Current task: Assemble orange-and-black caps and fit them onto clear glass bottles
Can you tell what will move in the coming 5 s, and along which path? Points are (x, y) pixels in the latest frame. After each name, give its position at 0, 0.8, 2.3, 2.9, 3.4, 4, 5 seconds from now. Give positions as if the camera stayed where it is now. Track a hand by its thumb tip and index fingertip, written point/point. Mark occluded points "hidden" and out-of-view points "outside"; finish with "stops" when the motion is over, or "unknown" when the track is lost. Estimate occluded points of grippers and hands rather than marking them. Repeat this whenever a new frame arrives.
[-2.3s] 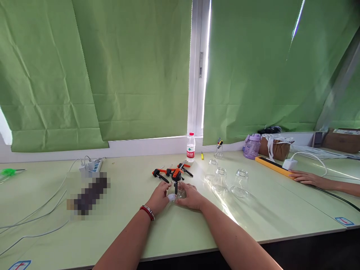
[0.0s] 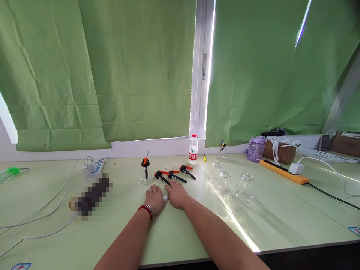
orange-and-black pump cap: (160, 175) (164, 191) (162, 186) (167, 190) stops
clear glass bottle: (224, 184) (224, 184) (188, 184) (185, 192) (183, 191) stops
left hand: (166, 196)/(159, 187) (164, 200)/(166, 181) (167, 192)/(165, 182) (171, 197)/(173, 186) (172, 199)/(174, 186) (171, 197)/(171, 185) (171, 196)/(171, 184)
right hand: (169, 196)/(164, 187) (205, 175)/(203, 167) (199, 193)/(189, 175) (188, 203)/(185, 181) (188, 202)/(187, 179) (190, 190)/(186, 179) (190, 187)/(186, 179)

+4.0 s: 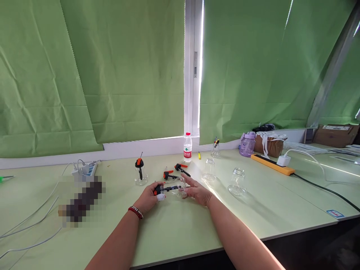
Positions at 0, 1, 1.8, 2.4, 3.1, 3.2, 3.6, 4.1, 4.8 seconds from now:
right hand: (184, 188)/(181, 177) (184, 185)/(181, 177) (185, 177)/(180, 185) (184, 181)/(180, 182) (183, 182)/(179, 180) (184, 179)/(179, 182) (183, 185)/(181, 176) (184, 184)/(180, 176) (185, 178)/(180, 182)

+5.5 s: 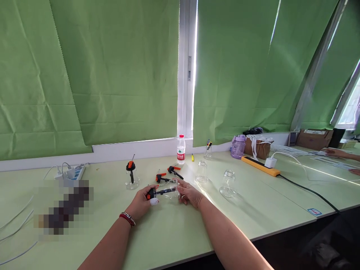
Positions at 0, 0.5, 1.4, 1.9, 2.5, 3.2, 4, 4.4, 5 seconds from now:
orange-and-black pump cap: (152, 194) (155, 193) (152, 177) (145, 168) (148, 163) stops
clear glass bottle: (169, 191) (170, 191) (153, 190) (147, 180) (149, 175) stops
orange-and-black pump cap: (160, 178) (160, 178) (160, 178) (165, 181) (165, 198) (153, 190) (153, 189) (156, 192) (155, 194)
clear glass bottle: (201, 172) (201, 172) (201, 172) (201, 172) (203, 170) (186, 176) (175, 187) (171, 191) (171, 195)
left hand: (159, 200)/(159, 187) (159, 200)/(160, 188) (157, 190)/(144, 172) (149, 193)/(150, 186) (163, 207)/(165, 191) (157, 196)/(156, 186) (158, 197)/(157, 185) (161, 199)/(160, 187) (161, 194)/(161, 191)
right hand: (177, 187)/(173, 180) (177, 182)/(173, 185) (168, 197)/(166, 192) (176, 190)/(175, 193) (195, 171)/(203, 167) (187, 186)/(188, 172) (180, 198)/(177, 179) (174, 202)/(171, 183) (172, 202)/(170, 185)

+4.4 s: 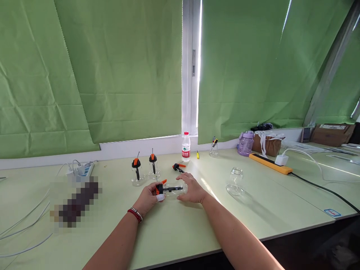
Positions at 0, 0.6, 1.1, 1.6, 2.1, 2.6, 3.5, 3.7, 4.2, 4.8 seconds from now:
left hand: (166, 196)/(165, 184) (166, 191)/(166, 187) (164, 188)/(163, 183) (163, 188)/(162, 184) (162, 188)/(161, 183) (163, 189)/(162, 182) (164, 190)/(163, 181) stops
right hand: (179, 199)/(176, 180) (177, 199)/(175, 182) (184, 186)/(181, 172) (184, 178)/(179, 184) (183, 180)/(179, 182) (184, 181)/(179, 178) (183, 181)/(179, 177) (184, 176)/(178, 185) (184, 176)/(178, 184) (183, 178)/(178, 182)

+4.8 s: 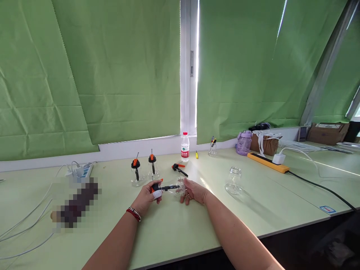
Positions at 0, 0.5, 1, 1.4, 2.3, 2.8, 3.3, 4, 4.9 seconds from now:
orange-and-black pump cap: (157, 187) (157, 188) (157, 187) (157, 188) (157, 187) (157, 187) (157, 188) (161, 181) (165, 170)
clear glass bottle: (175, 187) (175, 188) (175, 188) (176, 189) (175, 188) (174, 187) (175, 190) (175, 194) (167, 185)
left hand: (164, 191)/(164, 182) (163, 191)/(164, 183) (163, 190)/(163, 183) (163, 190)/(163, 183) (163, 189)/(163, 183) (162, 189)/(163, 182) (163, 189)/(163, 184) (164, 185)/(158, 172) (166, 198)/(168, 190)
right hand: (183, 178)/(177, 182) (183, 178)/(178, 185) (183, 180)/(178, 181) (181, 179)/(177, 184) (181, 183)/(177, 177) (182, 185)/(177, 178) (181, 180)/(178, 186) (179, 193)/(175, 189) (180, 182)/(182, 178)

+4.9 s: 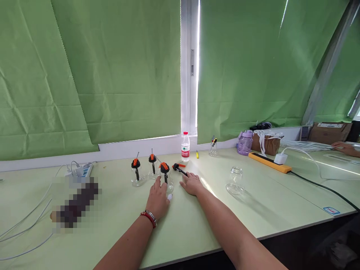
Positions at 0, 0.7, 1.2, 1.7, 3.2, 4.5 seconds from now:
orange-and-black pump cap: (165, 170) (167, 161) stops
clear glass bottle: (167, 185) (169, 173) stops
orange-and-black pump cap: (178, 168) (184, 172) (174, 192) (167, 194) (156, 183) (161, 189)
clear glass bottle: (235, 181) (235, 181) (235, 181) hidden (179, 183) (174, 188)
left hand: (166, 198)/(168, 189) (173, 196)/(173, 188) (174, 202)/(174, 180) (168, 204)/(173, 188) (159, 188)/(157, 180) (169, 193)/(166, 185)
right hand: (181, 182)/(182, 177) (184, 182)/(186, 178) (189, 206)/(190, 202) (224, 164)/(240, 159) (185, 190)/(182, 174) (175, 197)/(172, 182)

